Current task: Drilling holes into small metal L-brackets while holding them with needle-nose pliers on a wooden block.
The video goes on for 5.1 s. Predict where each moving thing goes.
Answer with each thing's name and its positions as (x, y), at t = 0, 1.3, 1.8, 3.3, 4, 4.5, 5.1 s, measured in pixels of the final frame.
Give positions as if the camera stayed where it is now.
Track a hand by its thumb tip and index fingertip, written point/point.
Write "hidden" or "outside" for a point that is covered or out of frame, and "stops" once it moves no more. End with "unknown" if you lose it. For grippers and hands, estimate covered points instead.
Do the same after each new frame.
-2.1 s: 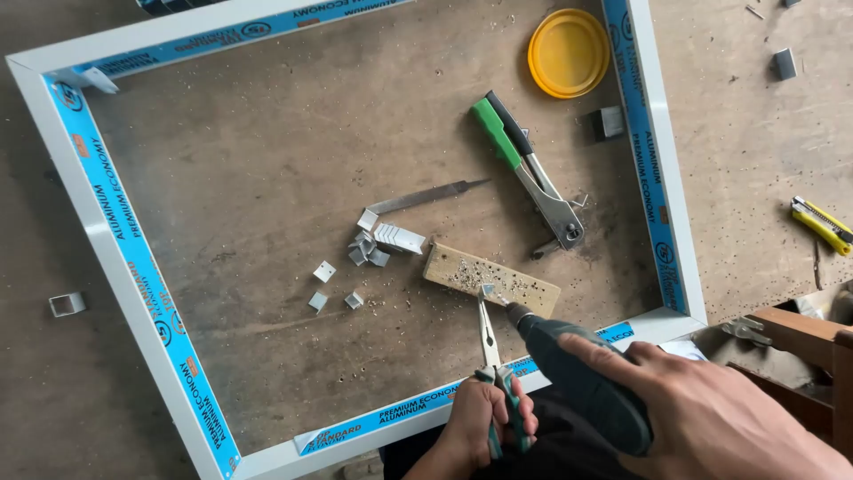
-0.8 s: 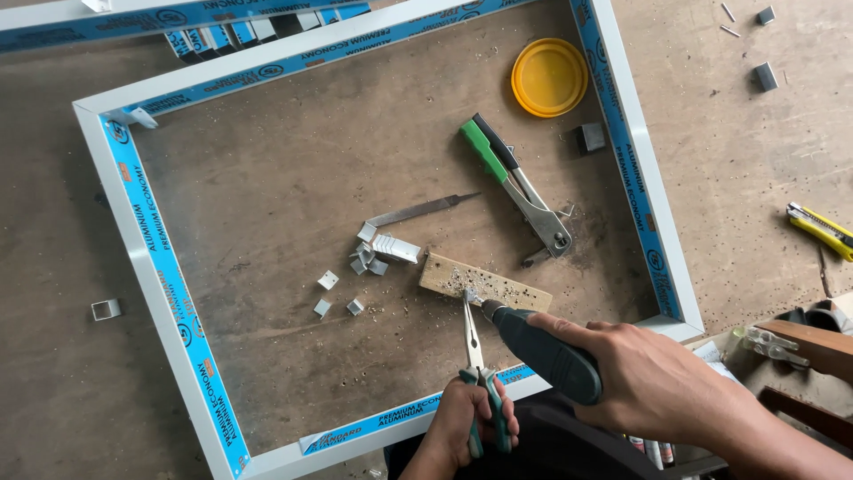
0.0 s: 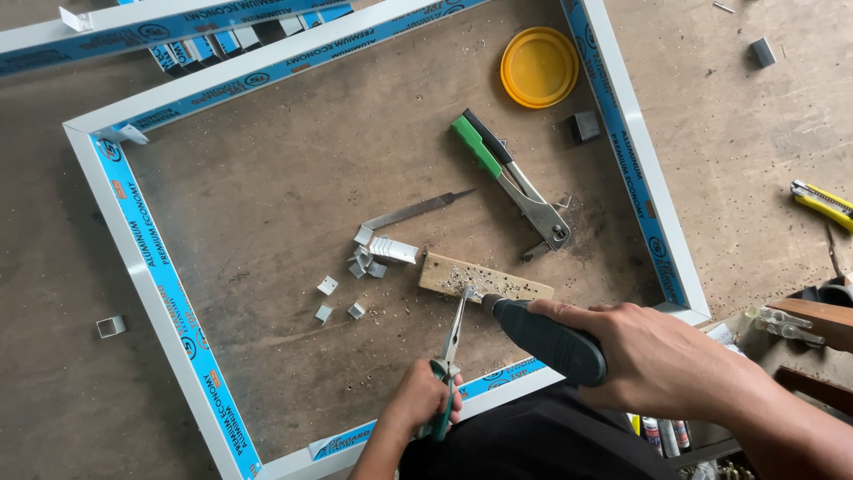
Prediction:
dark teal electric drill: (546, 340) (557, 364) (556, 361) (554, 372) (533, 378) (528, 365) (526, 362)
teal-handled needle-nose pliers: (446, 365) (490, 366) (482, 366) (490, 364) stops
left hand: (438, 405)/(457, 386) (505, 422)/(523, 369) (484, 422)/(517, 383) (507, 413)/(521, 386) (510, 415)/(531, 415) (514, 412)/(526, 393) (518, 412)/(531, 400)
right hand: (582, 391)/(532, 308) (565, 416)/(540, 323) (559, 413)/(537, 323) (586, 429)/(538, 331) (549, 431)/(518, 334) (519, 406)/(505, 321) (523, 412)/(503, 320)

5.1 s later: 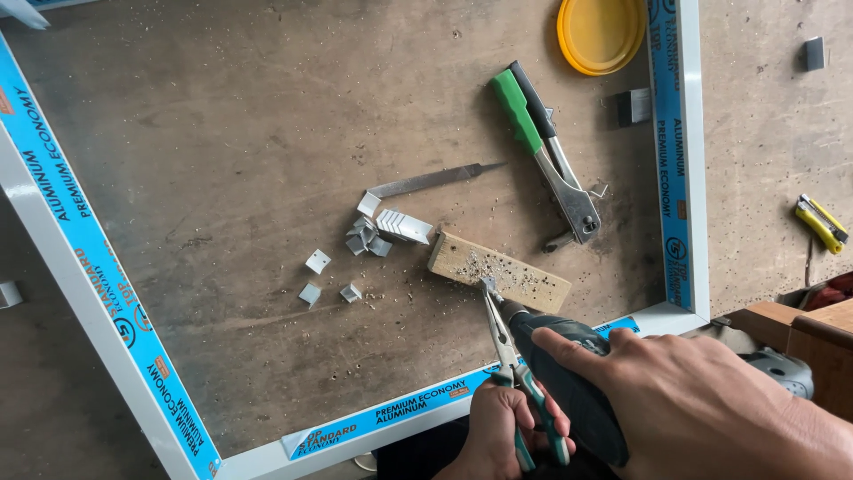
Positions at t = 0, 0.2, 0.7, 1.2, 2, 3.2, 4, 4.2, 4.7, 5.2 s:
dark teal electric drill: (570, 381) (570, 379) (567, 379) (566, 382) (675, 349) (544, 251) (543, 279) stops
teal-handled needle-nose pliers: (510, 363) (510, 363) (510, 359) (509, 359) (376, 366) (226, 450) (275, 428) (301, 440) (321, 450) (322, 453)
small metal L-bracket: (488, 284) (487, 284) (488, 281) (487, 281) (306, 305) stops
small metal L-bracket: (356, 244) (356, 244) (356, 244) (356, 244) (356, 244) (356, 244) (354, 252) (347, 347) (347, 382) (348, 382)
left hand: (535, 420)/(547, 407) (535, 421)/(545, 404) (539, 415)/(557, 408) (538, 415)/(555, 407) (399, 424)/(423, 352) outside/(287, 451) outside/(322, 443) outside/(343, 462) outside/(350, 479) outside
right hand: (569, 440)/(540, 328) (565, 440)/(538, 326) (563, 423)/(532, 328) (571, 433)/(531, 331) (690, 401)/(637, 290) (565, 254)/(594, 280) (364, 252)/(366, 247) (358, 334)/(361, 331) (348, 386)/(359, 384) (350, 379)/(357, 377)

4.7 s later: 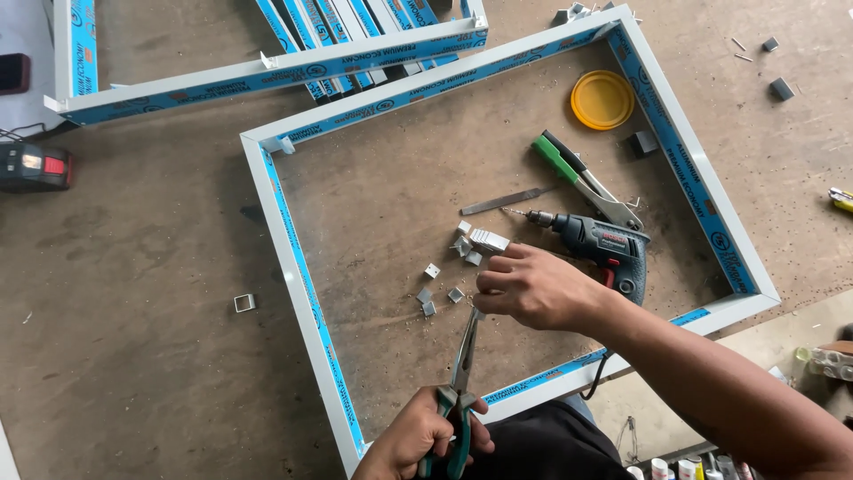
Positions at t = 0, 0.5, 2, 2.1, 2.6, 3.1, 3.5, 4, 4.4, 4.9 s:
dark teal electric drill: (605, 245) (605, 245) (634, 234) (665, 236) (840, 290) (687, 311) (667, 335) (665, 326) (668, 307) (660, 295)
teal-handled needle-nose pliers: (458, 387) (459, 389) (545, 342) (549, 342) (556, 344) (575, 347) (584, 342) (585, 342) stops
small metal L-bracket: (477, 308) (477, 310) (544, 277) (548, 277) (556, 284) stops
left hand: (438, 447)/(482, 419) (441, 450)/(483, 420) (554, 389)/(571, 368) (559, 388)/(575, 367) (565, 388)/(580, 370) (597, 390)/(601, 374) (608, 381)/(617, 367) (611, 380)/(619, 368) (612, 388)/(619, 371) (617, 388)/(623, 369)
right hand: (480, 299)/(486, 305) (480, 299)/(484, 304) (643, 245)/(631, 241) (673, 253)/(659, 242) outside/(787, 261) (712, 323)/(651, 289) (687, 372)/(640, 304) (676, 368)/(633, 296) (699, 332)/(632, 275) (694, 318)/(623, 265)

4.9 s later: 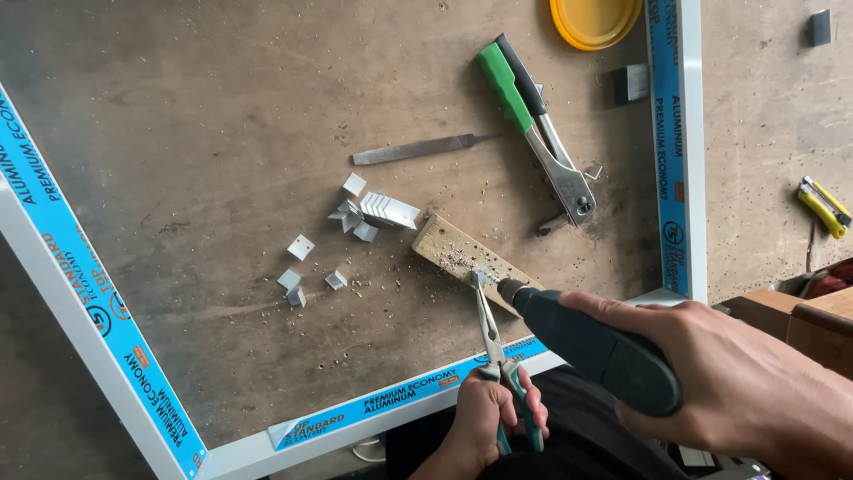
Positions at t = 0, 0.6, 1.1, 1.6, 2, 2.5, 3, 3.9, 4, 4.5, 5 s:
dark teal electric drill: (594, 349) (578, 374) (580, 362) (588, 348) (565, 352) (565, 366) (617, 366) (611, 380) (605, 380) (588, 373) (590, 371)
right hand: (630, 408)/(559, 291) (589, 435)/(548, 319) (625, 428)/(552, 308) (608, 405)/(554, 291) (600, 422)/(539, 300) (601, 434)/(548, 319) (643, 434)/(597, 314) (652, 450)/(586, 325) (648, 449)/(582, 325) (631, 446)/(568, 329) (632, 443)/(568, 326)

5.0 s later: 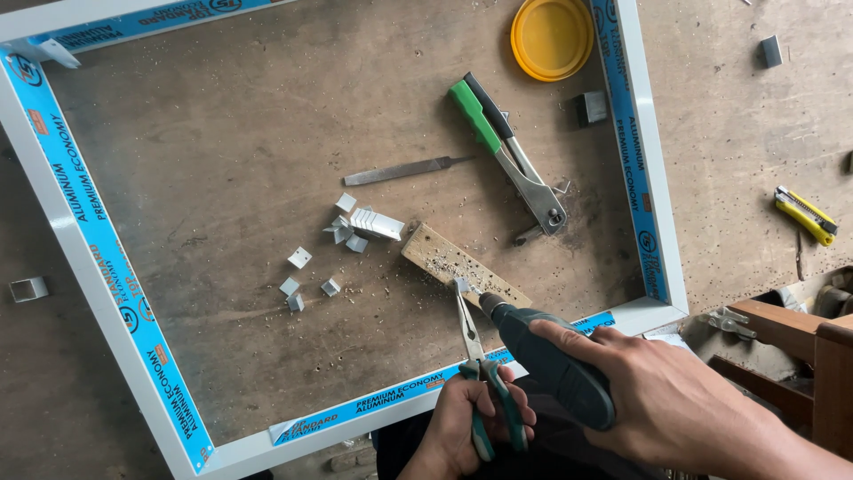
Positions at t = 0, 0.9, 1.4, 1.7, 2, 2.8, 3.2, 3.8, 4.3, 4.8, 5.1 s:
dark teal electric drill: (552, 363) (538, 365) (525, 371) (513, 367) (502, 362) (486, 358) (494, 353) (532, 383) (575, 363) (510, 330) (466, 311)
teal-handled needle-nose pliers: (477, 356) (476, 355) (477, 356) (478, 356) (479, 356) (482, 357) (480, 359) (475, 353) (354, 374) (266, 428) (233, 409)
small metal L-bracket: (462, 284) (460, 282) (459, 281) (459, 281) (458, 280) (459, 281) (458, 281) (462, 278) (305, 318) stops
left hand: (492, 409)/(512, 381) (492, 406)/(507, 377) (496, 403)/(521, 402) (496, 409)/(514, 405) (497, 407)/(518, 403) (499, 407)/(524, 405) (498, 410)/(514, 391) (482, 405)/(499, 379) (367, 431)/(400, 367) outside/(320, 419) outside/(291, 407)
right hand: (590, 428)/(532, 322) (566, 436)/(530, 326) (567, 442)/(521, 330) (550, 449)/(512, 332) (548, 430)/(508, 323) (523, 419)/(502, 327) (529, 427)/(502, 329) (585, 468)/(540, 315) (612, 294)/(557, 229) (571, 239)/(518, 230) (539, 256)/(564, 245)

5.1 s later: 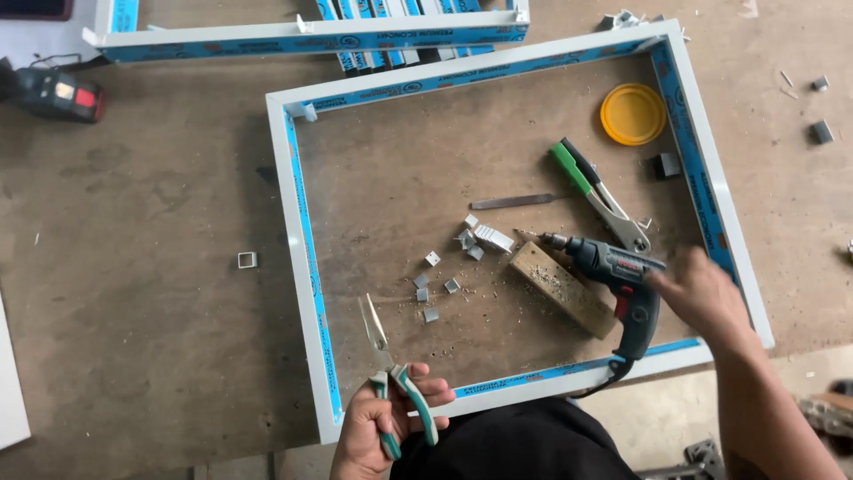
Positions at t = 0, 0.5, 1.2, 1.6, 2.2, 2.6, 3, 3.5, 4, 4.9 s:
dark teal electric drill: (621, 272) (621, 272) (621, 272) (621, 272) (621, 272) (643, 267) (678, 258) outside (706, 318) (671, 331)
teal-handled needle-nose pliers: (388, 365) (406, 345) (439, 354) (443, 362) (450, 370) (495, 357) (534, 350) (551, 351) (562, 358) (573, 357)
small metal L-bracket: (476, 252) (476, 253) (466, 278) (472, 288) (480, 300) (528, 295) (567, 291) stops
left hand: (392, 426)/(428, 374) (398, 405)/(440, 365) (413, 405)/(464, 387) (417, 415)/(462, 400) (432, 425)/(468, 416) (482, 404)/(507, 397) (524, 394)/(547, 388) (552, 392)/(566, 384) (575, 402)/(589, 389) (590, 402)/(603, 386)
right hand: (635, 274)/(655, 271) (468, 260)/(484, 254) (473, 285)/(478, 299) (470, 296)/(485, 308) (591, 251)/(600, 238) (635, 270)/(628, 269) (643, 273)/(631, 270) outside/(768, 288) (701, 402)/(671, 326) (691, 416)/(651, 328)

